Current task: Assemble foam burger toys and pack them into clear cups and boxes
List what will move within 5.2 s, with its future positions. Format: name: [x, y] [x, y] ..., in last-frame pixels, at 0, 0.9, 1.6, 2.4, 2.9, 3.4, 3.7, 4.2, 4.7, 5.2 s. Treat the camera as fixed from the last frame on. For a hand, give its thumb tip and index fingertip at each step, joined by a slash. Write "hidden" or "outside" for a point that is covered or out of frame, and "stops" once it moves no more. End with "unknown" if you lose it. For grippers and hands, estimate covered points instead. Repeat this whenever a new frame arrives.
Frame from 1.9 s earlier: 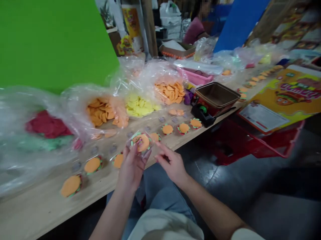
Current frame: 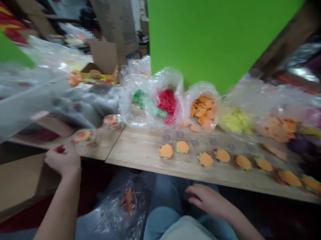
foam burger in clear cup: [166, 151] [151, 172] [165, 178] [208, 238] [208, 203] [215, 181] [215, 218] [211, 235] outside outside
left hand: [83, 142]/[85, 142] [146, 174]/[142, 177] [158, 179]/[156, 180] outside/[207, 213] [224, 212]/[209, 187] [235, 193]/[218, 175] [225, 206]/[221, 201] [210, 221]/[208, 219] outside outside
right hand: [192, 200]/[186, 195] [161, 149]/[159, 148] [175, 169]/[173, 165] [212, 215]/[213, 221] [218, 183]/[221, 195] [240, 177]/[227, 180] [225, 196]/[226, 209] [217, 208]/[216, 221] outside outside

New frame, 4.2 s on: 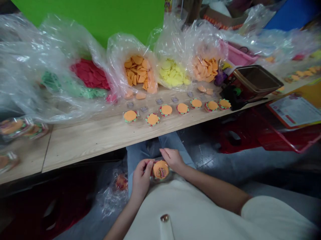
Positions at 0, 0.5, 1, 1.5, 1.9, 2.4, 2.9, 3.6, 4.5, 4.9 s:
foam burger in clear cup: [160, 170] [160, 181] [159, 186] [159, 186] [160, 186] [162, 179] [166, 184] [172, 132] [183, 118] [179, 109]
left hand: [152, 163]/[154, 162] [155, 173]/[159, 171] [154, 180]/[161, 176] [156, 176]/[163, 174] [157, 178]/[161, 177] [151, 172]/[152, 170] [162, 175]/[163, 174] unknown
right hand: [160, 151]/[163, 160] [164, 171]/[168, 174] [164, 179]/[166, 181] [164, 177]/[166, 179] [163, 180]/[165, 180] [167, 169]/[170, 172] [167, 177]/[168, 179] [179, 136]/[177, 142] [251, 99]/[249, 100] [225, 110]/[220, 111]

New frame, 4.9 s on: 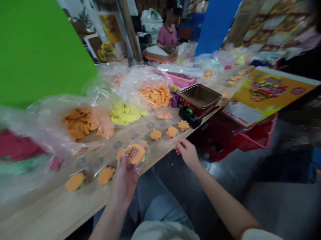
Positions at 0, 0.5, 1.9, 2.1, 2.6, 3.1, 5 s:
foam burger in clear cup: [135, 154] [114, 169] hidden outside stops
foam burger in clear cup: [75, 182] [75, 182] [75, 182] [75, 182] [57, 211] [56, 207] hidden
left hand: [127, 157]/[130, 151] [89, 186]/[93, 174] unknown
right hand: [178, 143]/[175, 143] [120, 183]/[121, 159] [67, 208]/[70, 210] [70, 160]/[74, 159] [63, 218]/[48, 222] [69, 218]/[62, 217] unknown

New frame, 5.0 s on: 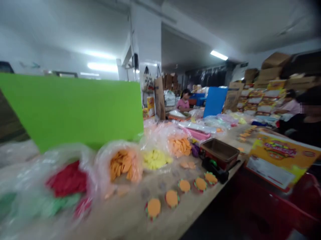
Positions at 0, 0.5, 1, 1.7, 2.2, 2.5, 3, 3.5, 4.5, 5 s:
orange foam bun slice: outside outside outside [133, 211] [127, 217] [127, 217] hidden hidden hidden hidden

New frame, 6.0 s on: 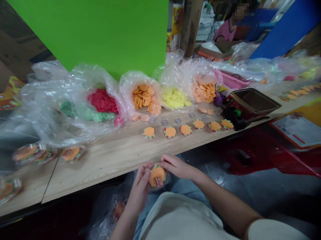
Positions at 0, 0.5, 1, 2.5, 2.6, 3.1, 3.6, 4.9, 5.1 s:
foam burger in clear cup: [157, 177] [163, 212] [170, 206] [190, 141] [192, 141] [179, 140] [169, 140] [134, 152] [122, 163]
left hand: [151, 170]/[151, 166] [163, 199]/[164, 199] [162, 197]/[162, 195] [188, 142]/[182, 136] [188, 141]/[182, 135] unknown
right hand: [161, 163]/[164, 167] [165, 201]/[169, 204] [172, 196]/[175, 196] [191, 154]/[187, 158] [193, 154]/[189, 157] [247, 114]/[248, 116] [249, 126]/[247, 128] [144, 159]/[144, 163] [128, 177]/[130, 182]

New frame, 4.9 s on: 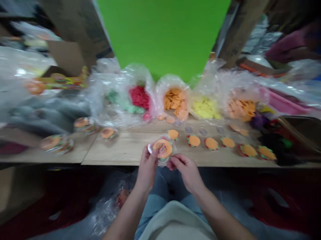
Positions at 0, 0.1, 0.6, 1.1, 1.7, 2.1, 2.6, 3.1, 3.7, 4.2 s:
foam burger in clear cup: [162, 149] [150, 155] [107, 146] [62, 138] [62, 138] [62, 138] [62, 138] hidden hidden hidden
foam burger in clear cup: [173, 135] [173, 135] [173, 135] [173, 135] [167, 142] [164, 146] [169, 191] [171, 210] [176, 169] [175, 168]
left hand: [157, 150]/[156, 144] [145, 156]/[147, 150] unknown
right hand: [170, 158]/[167, 162] [151, 169]/[151, 174] [157, 184]/[155, 185] [183, 127]/[182, 129] [175, 132]/[172, 130] [168, 163]/[162, 154] [174, 178]/[177, 184] [174, 195]/[177, 201] [190, 159]/[184, 164] [192, 160]/[188, 165]

